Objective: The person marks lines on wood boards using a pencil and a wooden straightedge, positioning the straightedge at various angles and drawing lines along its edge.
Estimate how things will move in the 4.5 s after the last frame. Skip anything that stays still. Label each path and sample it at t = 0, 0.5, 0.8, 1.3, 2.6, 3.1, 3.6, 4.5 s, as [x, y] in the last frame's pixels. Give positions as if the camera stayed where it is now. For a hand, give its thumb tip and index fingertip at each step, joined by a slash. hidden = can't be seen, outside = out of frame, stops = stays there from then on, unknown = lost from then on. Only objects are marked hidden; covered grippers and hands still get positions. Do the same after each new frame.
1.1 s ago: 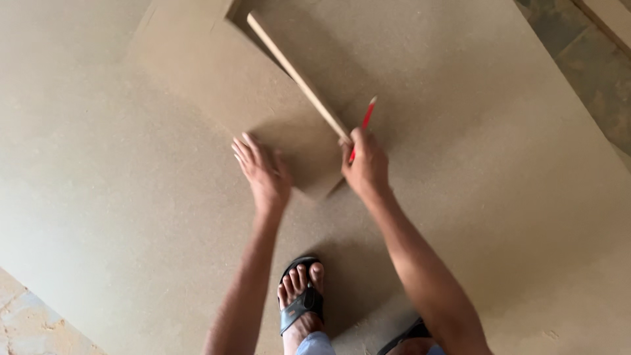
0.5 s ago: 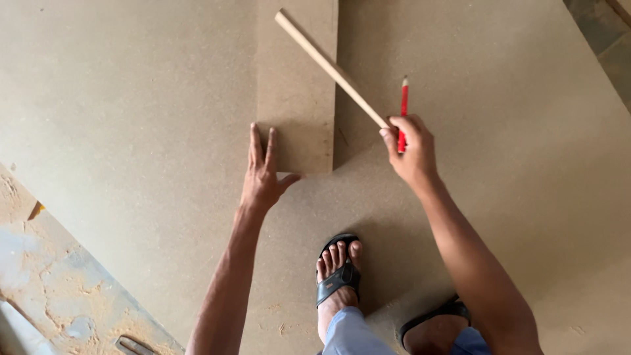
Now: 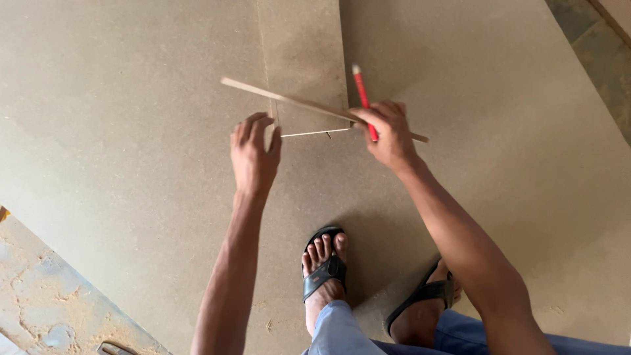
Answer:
thin wooden straightedge: [323, 109] [314, 129] stops
red pencil: [365, 103] [349, 112] [349, 111] [349, 111] [348, 108] [371, 90] [378, 85] [315, 106]
left hand: [281, 132]/[273, 118] [286, 140]/[279, 124] [286, 139]/[282, 129] [288, 140]/[284, 129] [286, 138]/[281, 127] [329, 161]/[326, 129] [331, 159]/[327, 128] [323, 156]/[326, 124]
right hand: [358, 122]/[353, 112] [347, 130]/[347, 126] [345, 133]/[347, 128] [342, 131]/[345, 128] [341, 133]/[347, 126] [369, 109]/[364, 100] [372, 104]/[369, 92] [313, 108]/[305, 108]

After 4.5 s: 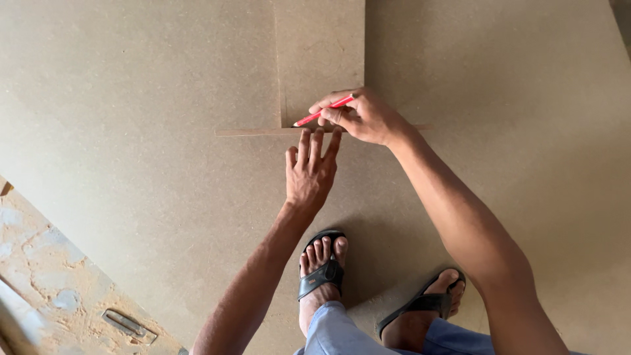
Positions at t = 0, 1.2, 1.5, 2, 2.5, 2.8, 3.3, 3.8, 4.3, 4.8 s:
red pencil: [324, 110] [396, 100] [368, 109] [313, 111] [345, 107] [393, 85] [327, 112] [309, 116] [362, 105] [391, 113]
right hand: [322, 114]/[314, 111] [398, 105]/[394, 107] [364, 116]/[354, 113] [310, 119]/[302, 116] [345, 118]/[334, 117] [396, 96]/[392, 100] [326, 121]/[314, 119] [310, 125]/[298, 119] [365, 114]/[355, 114] [373, 146]/[380, 124]

